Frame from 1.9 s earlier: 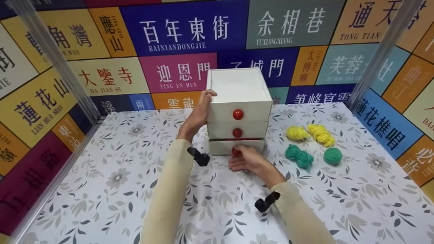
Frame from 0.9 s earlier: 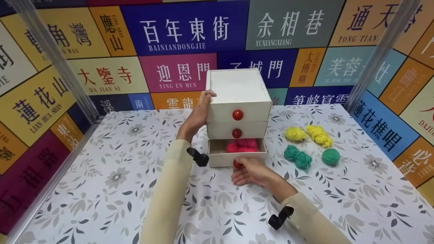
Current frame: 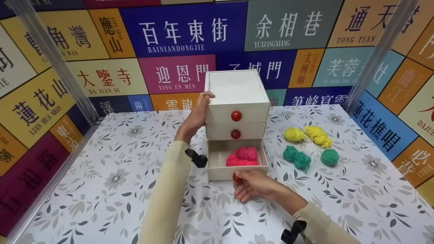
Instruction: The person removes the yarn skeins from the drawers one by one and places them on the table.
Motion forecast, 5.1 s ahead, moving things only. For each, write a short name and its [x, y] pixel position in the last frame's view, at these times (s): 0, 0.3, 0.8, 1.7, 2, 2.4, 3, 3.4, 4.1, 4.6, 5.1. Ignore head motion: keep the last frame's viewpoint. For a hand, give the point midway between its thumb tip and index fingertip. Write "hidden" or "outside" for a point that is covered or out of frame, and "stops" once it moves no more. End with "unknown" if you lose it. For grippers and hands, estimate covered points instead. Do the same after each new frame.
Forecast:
white bottom drawer with red knob: [237, 161] [237, 163] [237, 167] [238, 170] stops
magenta pink yarn bundle: [248, 153] [248, 153] [248, 153] [248, 153] [248, 153] [248, 153] [248, 153] [248, 153] [250, 169] [249, 169] [250, 163]
right hand: [239, 177] [240, 183] [241, 191] [244, 200] [246, 204] [246, 184] [247, 166] [246, 158] [247, 165] [247, 166] [251, 158]

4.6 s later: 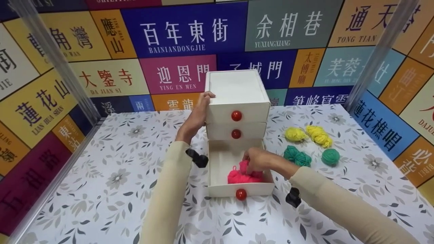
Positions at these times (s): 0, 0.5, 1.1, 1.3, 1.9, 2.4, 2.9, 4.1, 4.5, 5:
magenta pink yarn bundle: [250, 168] [250, 162] [257, 157] [262, 158] [284, 163] [296, 171] [309, 178] [309, 188] stops
right hand: [248, 166] [251, 157] [257, 152] [261, 153] [281, 158] [292, 166] [305, 174] [299, 174] [288, 168] [270, 166]

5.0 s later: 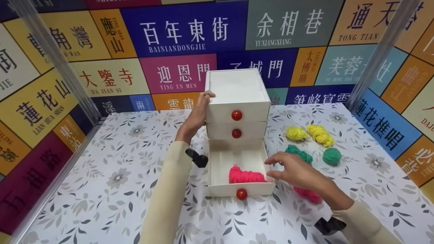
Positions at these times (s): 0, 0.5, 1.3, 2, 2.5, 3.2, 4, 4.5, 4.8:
long coral-red yarn skein: [245, 177] [245, 177] [244, 176] [243, 174] [246, 166] [265, 162] [304, 162] [330, 168] [339, 173]
right hand: [270, 165] [262, 167] [253, 171] [248, 171] [251, 162] [269, 158] [306, 159] [329, 164] [339, 170]

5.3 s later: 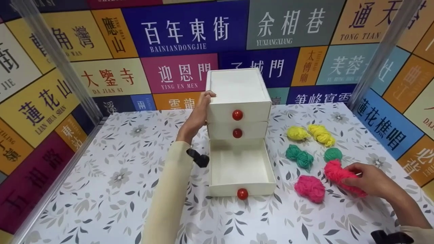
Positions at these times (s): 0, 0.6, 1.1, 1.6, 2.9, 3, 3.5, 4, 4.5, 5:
right hand: [347, 173] [346, 175] [339, 164] [320, 160] [265, 187] [263, 188] [253, 193] [246, 193] [242, 194] [241, 189]

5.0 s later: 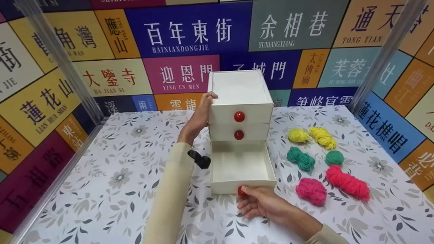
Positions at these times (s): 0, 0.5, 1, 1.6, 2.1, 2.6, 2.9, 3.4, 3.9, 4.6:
white bottom drawer with red knob: [241, 168] [241, 164] [241, 161] [240, 160] [241, 158] [240, 155] [240, 152] [239, 150] stops
right hand: [243, 191] [242, 184] [243, 176] [241, 171] [241, 167] [240, 161] [240, 157] [240, 152] [240, 150] [240, 149]

